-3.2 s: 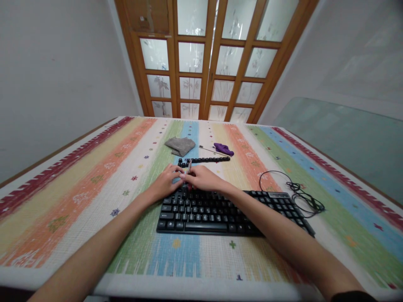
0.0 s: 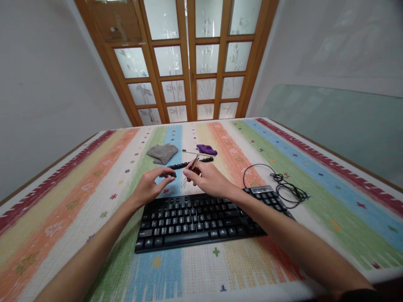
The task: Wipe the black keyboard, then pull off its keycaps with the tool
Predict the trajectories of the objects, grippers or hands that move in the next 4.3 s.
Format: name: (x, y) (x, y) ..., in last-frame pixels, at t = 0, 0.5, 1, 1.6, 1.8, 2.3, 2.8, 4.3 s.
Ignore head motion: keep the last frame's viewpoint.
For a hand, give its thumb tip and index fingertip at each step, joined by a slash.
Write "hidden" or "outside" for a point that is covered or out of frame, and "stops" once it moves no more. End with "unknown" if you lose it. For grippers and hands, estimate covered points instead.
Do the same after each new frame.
wire keycap puller: (192, 166) (192, 166) (190, 175) (182, 184) (178, 188) (175, 178) (184, 176) (196, 168)
black keycap: hidden hidden hidden hidden hidden hidden (172, 197) (178, 172)
left hand: (174, 178)/(175, 174) (174, 172)/(176, 172) (170, 175)/(173, 173) (165, 197)/(169, 197) (166, 197)/(170, 198) (165, 196)/(169, 195) (174, 204)/(175, 185) (179, 177)/(179, 170)
right hand: (183, 171)/(184, 176) (183, 174)/(185, 178) (178, 187)/(180, 190) (170, 195)/(174, 199) (168, 200)/(171, 202) (166, 186)/(172, 196) (175, 183)/(176, 186) (188, 176)/(188, 180)

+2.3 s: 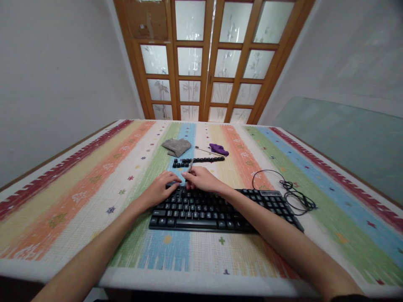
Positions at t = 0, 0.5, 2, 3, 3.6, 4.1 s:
wire keycap puller: (190, 169) (201, 167) (212, 162) (209, 172) (200, 180) (200, 168)
black keycap: hidden (189, 183) (193, 164) (190, 164) stops
left hand: (179, 184)/(182, 184) (189, 190)/(190, 175) (194, 168)/(194, 163) (187, 166)/(189, 163) (186, 182)/(187, 184) (184, 181)/(189, 180)
right hand: (181, 175)/(185, 185) (193, 171)/(193, 175) (204, 167)/(204, 171) (199, 181)/(200, 184) (189, 189)/(190, 191) (188, 172)/(193, 180)

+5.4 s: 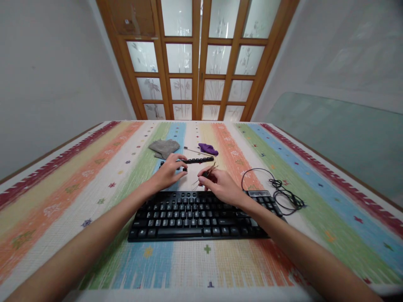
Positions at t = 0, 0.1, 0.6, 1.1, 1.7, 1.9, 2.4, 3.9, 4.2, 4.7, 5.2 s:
wire keycap puller: (207, 173) (206, 176) (201, 184) (192, 184) (180, 184) (191, 172) (196, 171) (208, 183) (203, 185) (184, 184) (199, 172)
black keycap: hidden hidden hidden hidden hidden (178, 195) (178, 188) (187, 165) stops
left hand: (186, 172)/(187, 172) (185, 171)/(186, 171) (182, 169)/(184, 166) (181, 168)/(180, 164) (170, 186)/(169, 189) (170, 187)/(171, 188) (184, 196)/(187, 177) (188, 168)/(188, 167) (184, 170)/(185, 167) (176, 178)/(179, 176) (186, 187)/(191, 181)
right hand: (199, 179)/(198, 180) (196, 183)/(195, 186) (189, 194)/(191, 196) (181, 192)/(184, 195) (171, 196)/(178, 198) (180, 174)/(186, 183) (186, 177)/(187, 177) (196, 192)/(197, 195) (191, 193)/(192, 197) (178, 195)/(182, 198) (190, 176)/(192, 179)

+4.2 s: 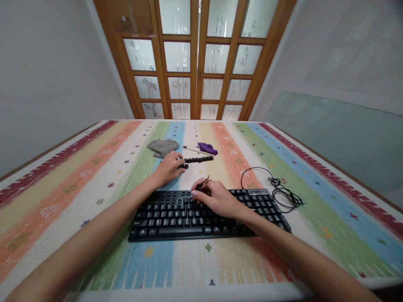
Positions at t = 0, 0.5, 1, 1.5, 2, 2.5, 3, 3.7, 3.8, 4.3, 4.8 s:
wire keycap puller: (203, 184) (184, 184) (200, 171) (212, 172) (214, 175) (209, 183) (187, 195) (203, 171) (205, 172) (217, 174) (213, 182)
black keycap: hidden hidden (181, 189) (194, 182) (193, 166) (190, 164) (188, 166) (188, 166) (188, 166) hidden hidden
black keycap: hidden hidden hidden hidden hidden hidden hidden (184, 195) (186, 193) (197, 178) (195, 165)
left hand: (184, 169)/(185, 167) (176, 177)/(179, 176) (186, 186)/(191, 180) (196, 189)/(197, 183) (192, 170)/(193, 169) (192, 169)/(191, 166) (181, 174)/(183, 174) (191, 205)/(197, 182) (194, 204)/(199, 183) (198, 182)/(198, 177) (195, 168)/(196, 167)
right hand: (192, 192)/(192, 196) (178, 194)/(182, 197) (191, 175)/(192, 178) (203, 175)/(202, 176) (203, 180)/(204, 183) (198, 192)/(200, 195) (184, 200)/(187, 202) (192, 177)/(194, 182) (194, 179)/(195, 183) (206, 179)/(206, 184) (203, 192)/(205, 195)

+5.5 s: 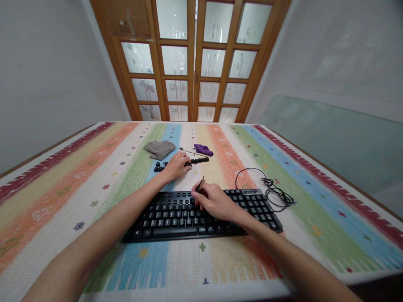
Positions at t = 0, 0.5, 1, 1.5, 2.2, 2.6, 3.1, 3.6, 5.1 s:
wire keycap puller: (200, 185) (195, 177) (201, 172) (211, 175) (216, 178) (216, 180) (205, 187) (205, 172) (231, 169)
black keycap: hidden hidden (187, 191) (193, 185) (194, 167) (193, 163) (193, 165) (193, 165) hidden
black keycap: hidden hidden hidden hidden hidden hidden hidden (199, 194) (193, 188)
left hand: (191, 168)/(191, 167) (183, 170)/(184, 171) (188, 197)/(193, 183) (196, 191)/(197, 183) (195, 169)/(197, 169) (195, 167)/(195, 165) (188, 179)/(189, 177) (188, 197)/(189, 194) (203, 184)/(201, 184)
right hand: (192, 194)/(194, 199) (187, 187)/(192, 193) (189, 178)/(191, 185) (202, 182)/(201, 180) (206, 185)/(207, 184) (205, 189)/(207, 190) (195, 197)/(198, 197) (195, 177)/(200, 183) (222, 171)/(223, 175)

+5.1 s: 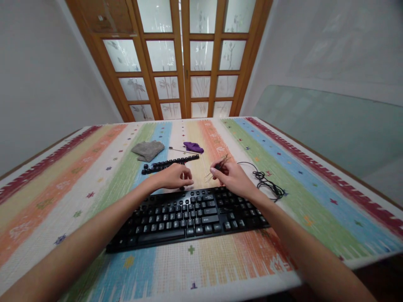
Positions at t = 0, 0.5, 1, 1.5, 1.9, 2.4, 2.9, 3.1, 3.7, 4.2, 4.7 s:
wire keycap puller: (219, 166) (215, 169) (216, 171) (216, 171) (215, 172) (215, 173) (214, 173) (214, 174) (211, 177) (210, 179) (210, 180)
black keycap: (182, 188) (186, 179) (187, 176) (188, 180) (186, 177) (183, 170) (186, 163) stops
left hand: (192, 183)/(191, 184) (188, 178)/(186, 181) (186, 180)/(188, 174) (183, 182)/(192, 182) (183, 181)/(188, 179) (181, 174)/(184, 172) (187, 167)/(187, 166) stops
right hand: (209, 169)/(211, 172) (208, 172)/(208, 174) (208, 174)/(208, 175) (208, 175)/(208, 177) (207, 176)/(207, 178) (207, 177)/(207, 178) (206, 177)/(206, 179) (206, 178)/(206, 180) (203, 182)/(203, 183) (201, 186)/(201, 186) (201, 187)/(201, 187)

